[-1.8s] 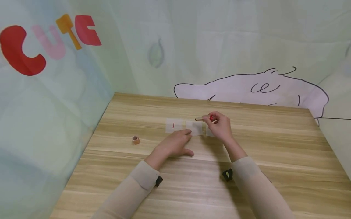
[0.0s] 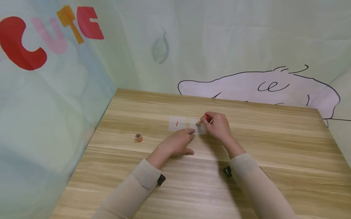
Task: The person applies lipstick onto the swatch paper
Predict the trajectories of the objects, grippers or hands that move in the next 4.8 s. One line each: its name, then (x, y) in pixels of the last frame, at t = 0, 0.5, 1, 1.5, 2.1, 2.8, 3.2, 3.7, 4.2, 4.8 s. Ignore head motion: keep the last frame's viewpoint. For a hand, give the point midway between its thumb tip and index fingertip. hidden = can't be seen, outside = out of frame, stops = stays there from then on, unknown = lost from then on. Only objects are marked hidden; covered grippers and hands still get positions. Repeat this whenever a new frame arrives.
rose-gold lipstick tube: (205, 120) (204, 123) (203, 123) (209, 118) (219, 116) (228, 118) (228, 119) (229, 120) (226, 121) (225, 120)
right hand: (196, 120) (197, 123) (196, 123) (202, 117) (212, 115) (220, 117) (220, 117) (221, 119) (218, 120) (216, 120)

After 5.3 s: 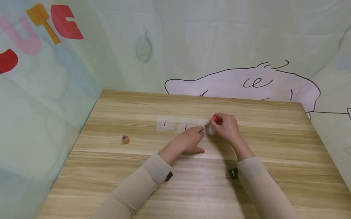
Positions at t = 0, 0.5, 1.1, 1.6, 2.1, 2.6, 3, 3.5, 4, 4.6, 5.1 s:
rose-gold lipstick tube: (212, 121) (212, 125) (215, 118) (213, 118) (208, 118) (203, 119) (203, 118) (202, 119) (202, 119) (200, 121) (199, 122)
left hand: (197, 141) (197, 141) (198, 141) (197, 137) (190, 123) (191, 121) (193, 120) (192, 121) (193, 119) (191, 121) (188, 123)
right hand: (205, 121) (206, 123) (208, 117) (207, 116) (203, 117) (199, 117) (199, 117) (198, 118) (198, 117) (195, 119) (191, 122)

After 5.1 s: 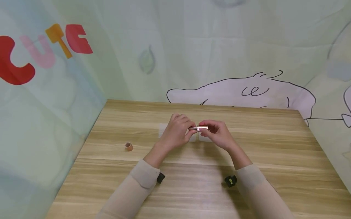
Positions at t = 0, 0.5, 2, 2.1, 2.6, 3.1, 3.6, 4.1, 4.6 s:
rose-gold lipstick cap: (129, 147) (129, 147) (129, 147) (129, 147) (129, 147) (127, 143) (131, 136) (148, 130) (164, 127)
left hand: (189, 129) (187, 130) (153, 131) (150, 132) (132, 142) (128, 146) (131, 137) (142, 132) (158, 127)

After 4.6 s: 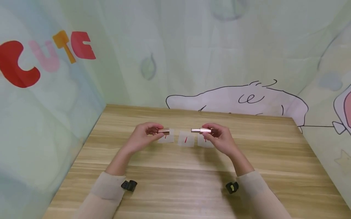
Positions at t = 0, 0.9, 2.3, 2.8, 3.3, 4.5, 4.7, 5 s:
rose-gold lipstick tube: (201, 130) (198, 134) (198, 136) (195, 135) (201, 136) (219, 139) (221, 139) (222, 140)
rose-gold lipstick cap: (164, 131) (180, 134) (189, 133) (192, 132) (200, 134) (219, 136) (221, 136) (223, 137)
left hand: (157, 131) (173, 134) (182, 133) (189, 133) (197, 135) (213, 136) (215, 136) (216, 137)
right hand: (195, 131) (192, 134) (187, 136) (187, 137) (191, 138) (208, 138) (210, 138) (212, 139)

